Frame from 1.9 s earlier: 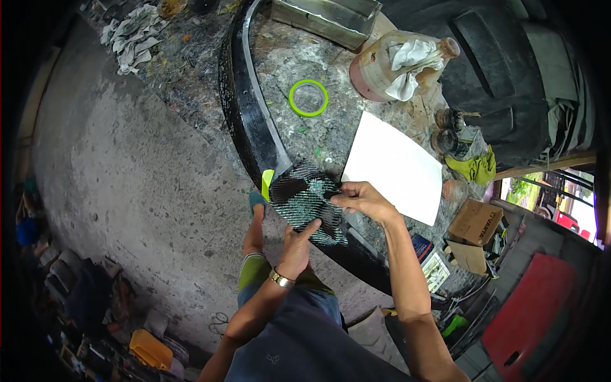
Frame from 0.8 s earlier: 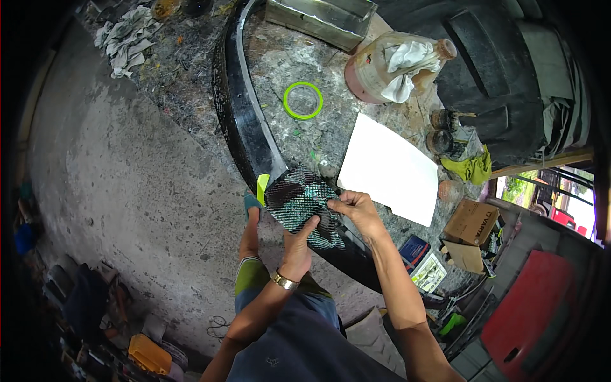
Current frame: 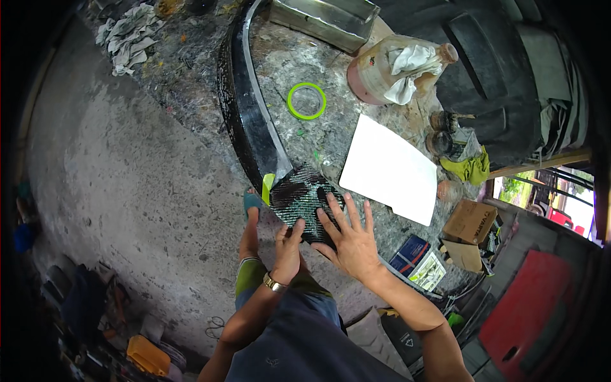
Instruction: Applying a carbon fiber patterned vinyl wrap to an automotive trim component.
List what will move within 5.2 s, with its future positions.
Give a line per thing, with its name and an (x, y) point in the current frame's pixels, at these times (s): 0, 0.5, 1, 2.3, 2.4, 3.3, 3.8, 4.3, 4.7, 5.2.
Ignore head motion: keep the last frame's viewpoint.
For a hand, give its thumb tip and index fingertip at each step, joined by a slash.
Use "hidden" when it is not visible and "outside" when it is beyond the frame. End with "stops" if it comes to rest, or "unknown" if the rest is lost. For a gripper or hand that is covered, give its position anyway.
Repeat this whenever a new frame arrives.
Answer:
left hand: (301, 221)/(303, 217) (284, 211)/(287, 209) (272, 200)/(276, 202) (423, 297)/(448, 286) (423, 297)/(449, 285) (433, 287)/(451, 271) (438, 290)/(441, 284) (438, 291)/(440, 288) (438, 292)/(441, 286) (437, 303)/(448, 283)
right hand: (316, 244)/(322, 210) (330, 269)/(340, 237) (327, 310)/(334, 297) (415, 305)/(425, 303) (414, 303)/(425, 302) (427, 311)/(429, 310) (435, 300)/(428, 300) (433, 298)/(428, 296) (433, 298)/(429, 297) (426, 300)/(422, 298)

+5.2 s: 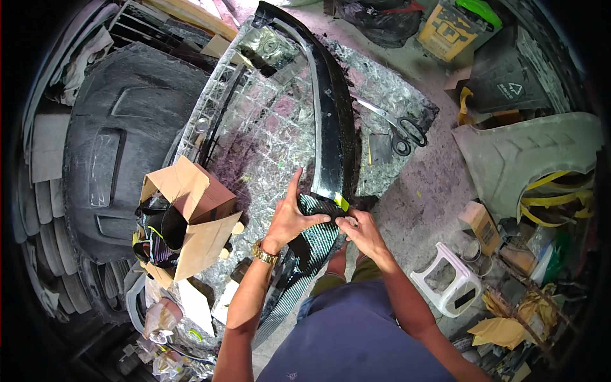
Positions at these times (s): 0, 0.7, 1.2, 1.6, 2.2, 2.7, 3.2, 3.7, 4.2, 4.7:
black-handled scissors: (395, 125) (395, 125) (395, 125) (395, 125) (395, 125) (395, 125) (395, 125) (395, 125) (395, 125) (393, 110)
left hand: (329, 220)/(301, 169) (309, 213)/(305, 205) (302, 217)/(302, 212) (300, 216)/(303, 207) (299, 214)/(298, 201) (301, 214)/(300, 197) (302, 216)/(300, 195) (310, 216)/(299, 179) (315, 286)/(310, 296) (328, 318)/(333, 318)
right hand: (337, 220)/(340, 217) (330, 219)/(331, 218) (335, 248)/(347, 224) (318, 249)/(344, 218) (340, 231)/(348, 211) (341, 204)/(335, 203) (333, 204)/(330, 196) (326, 223)/(328, 205) (403, 243)/(406, 247) (383, 107)/(385, 94)

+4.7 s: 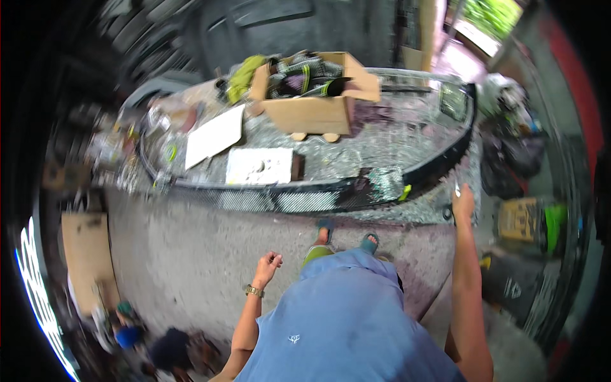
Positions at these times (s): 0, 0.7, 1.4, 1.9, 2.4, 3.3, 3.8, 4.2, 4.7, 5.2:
white paperboard sheet: (214, 137) (214, 137) (217, 133) (237, 106) (344, 2) hidden (572, 297) (568, 304) hidden hidden
black-handled scissors: (456, 197) (439, 212) (476, 250) (403, 314) (387, 332) (408, 354) (429, 352) (460, 356) (565, 298) (515, 277)
small dark gray squeegee card: hidden hidden hidden (409, 302) (393, 327) (423, 353) (445, 345) hidden hidden hidden
left hand: (280, 254)/(281, 259) (294, 307)/(297, 310) (228, 157)/(225, 145) (197, 123)/(195, 117) (311, 13)/outside unknown
right hand: (453, 190)/(461, 186) (435, 197)/(448, 189) (468, 229)/(480, 230) (413, 301)/(417, 308) (395, 321)/(396, 327) (416, 351)/(414, 354) (436, 343)/(434, 347) (461, 345)/(462, 348) (564, 295)/(563, 297) (514, 277)/(514, 275)

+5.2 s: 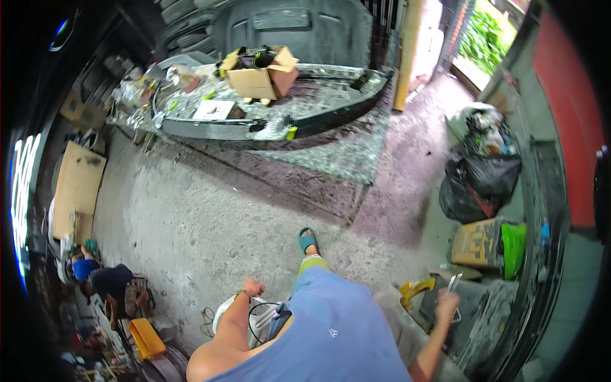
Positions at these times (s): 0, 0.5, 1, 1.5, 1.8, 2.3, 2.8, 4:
black-handled scissors: (450, 297) (298, 130) (234, 103) (226, 102) stops
thin neon green tape roll: (173, 103) (173, 103) (173, 103) (173, 103) (173, 103) (173, 103) (173, 103) (182, 89)
neon green tape roll: (209, 95) (209, 95) (209, 95) (209, 95) (209, 95) (209, 95) (209, 95) (170, 87)
left hand: (266, 279)/(265, 284) (245, 221)/(247, 224) (251, 289)/(254, 294) (227, 278)/(233, 283) (164, 238)/(176, 236) (120, 166)/(131, 158) (141, 168)/(140, 172) (174, 91)/(176, 90)
right hand: (446, 293)/(447, 292) (286, 126)/(285, 114) (229, 99)/(228, 97) (217, 95)/(216, 90) (157, 148)/(161, 144) (130, 164)/(126, 157) (200, 103)/(206, 99) (170, 96)/(175, 95)

